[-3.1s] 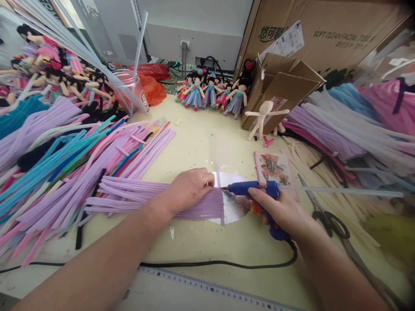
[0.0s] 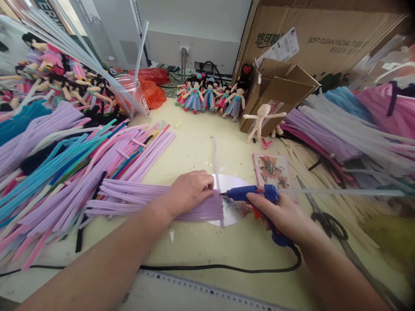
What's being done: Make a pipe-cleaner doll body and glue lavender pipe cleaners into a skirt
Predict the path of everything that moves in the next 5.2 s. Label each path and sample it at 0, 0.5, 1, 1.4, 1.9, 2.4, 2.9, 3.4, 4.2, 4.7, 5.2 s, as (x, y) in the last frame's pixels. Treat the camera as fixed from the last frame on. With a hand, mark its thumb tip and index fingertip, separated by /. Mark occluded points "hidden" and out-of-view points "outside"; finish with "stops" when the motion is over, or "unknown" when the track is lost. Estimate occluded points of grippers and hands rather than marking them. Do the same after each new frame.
lavender pipe cleaner: hidden hidden hidden hidden hidden hidden hidden hidden (132, 148) hidden (164, 181)
left hand: (213, 191)/(210, 192) (212, 191)/(210, 192) (213, 191)/(209, 191) (212, 190)/(209, 191) (213, 191)/(210, 191) (211, 189)/(210, 190) (145, 154)/(136, 156) (133, 151)/(129, 152) (144, 151)/(139, 152) outside (177, 179)/(178, 179)
right hand: (247, 193)/(257, 210) (246, 190)/(252, 208) (246, 190)/(255, 209) (246, 191)/(254, 208) (245, 192)/(253, 211) (254, 177)/(247, 194) stops

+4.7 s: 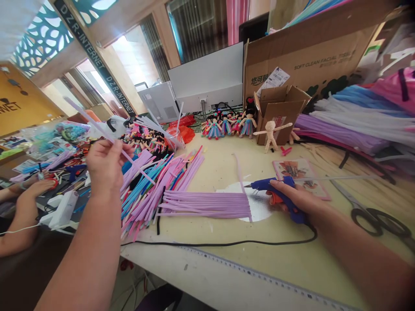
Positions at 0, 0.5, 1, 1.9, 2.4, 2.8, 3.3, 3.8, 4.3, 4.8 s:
lavender pipe cleaner: (112, 141) (201, 190) (200, 187) (199, 188) (200, 189) stops
left hand: (126, 142)/(123, 142) (210, 188)/(211, 188) (228, 188)/(227, 189) (232, 187)/(235, 191) (235, 189)/(238, 193) (233, 186)/(236, 190) (235, 190)/(238, 193) stops
right hand: (268, 181)/(268, 192) (269, 181)/(267, 194) (269, 181)/(269, 198) (267, 186)/(273, 202) (266, 186)/(273, 205) (265, 187)/(275, 205) (265, 186)/(275, 205) (263, 186)/(275, 204) (264, 186)/(276, 204) (264, 187)/(278, 205)

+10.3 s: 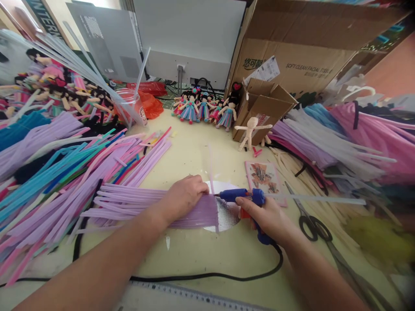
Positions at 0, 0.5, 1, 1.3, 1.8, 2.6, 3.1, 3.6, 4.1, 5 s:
blue hot glue gun: (249, 199) (246, 196) (253, 191) (253, 190) (252, 190) stops
lavender pipe cleaner: hidden hidden hidden hidden hidden (117, 131) outside (160, 179) (162, 180) (161, 183)
left hand: (204, 190)/(208, 196) (204, 190)/(208, 196) (198, 184)/(204, 183) (146, 153)/(147, 159) (142, 159)/(141, 162) (118, 145)/(116, 140) (20, 139)/outside (154, 177)/(162, 176) (194, 181)/(195, 183) (204, 183)/(203, 188)
right hand: (238, 197)/(242, 213) (236, 196)/(242, 214) (245, 182)/(239, 195) stops

